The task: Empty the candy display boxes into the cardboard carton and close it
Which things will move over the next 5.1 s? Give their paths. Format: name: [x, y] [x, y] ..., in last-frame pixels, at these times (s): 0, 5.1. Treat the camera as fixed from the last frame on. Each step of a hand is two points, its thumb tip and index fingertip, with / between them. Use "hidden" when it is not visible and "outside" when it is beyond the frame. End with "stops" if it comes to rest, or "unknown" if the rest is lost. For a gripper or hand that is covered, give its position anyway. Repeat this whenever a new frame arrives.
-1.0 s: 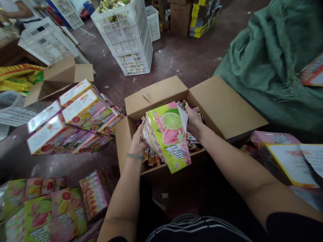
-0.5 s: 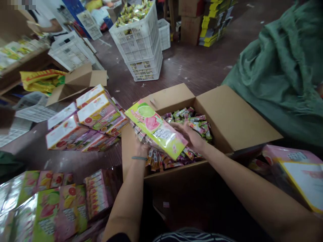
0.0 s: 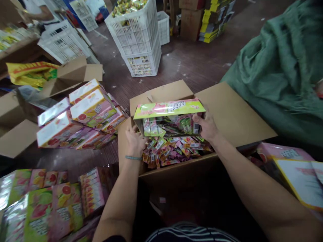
right hand: [187, 116]/[186, 101] [152, 147]/[166, 151]

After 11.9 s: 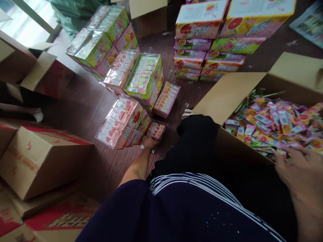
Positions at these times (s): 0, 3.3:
pink and red candy display box: [156, 131] outside
left hand: [159, 142]/[149, 131] [295, 85]/[311, 82]

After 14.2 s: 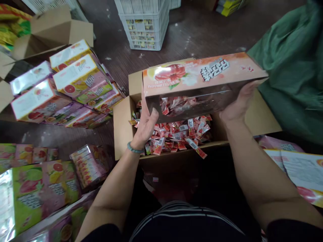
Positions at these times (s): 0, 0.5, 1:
peach-pink candy display box with grey tray: [202, 86] [144, 84] [87, 82]

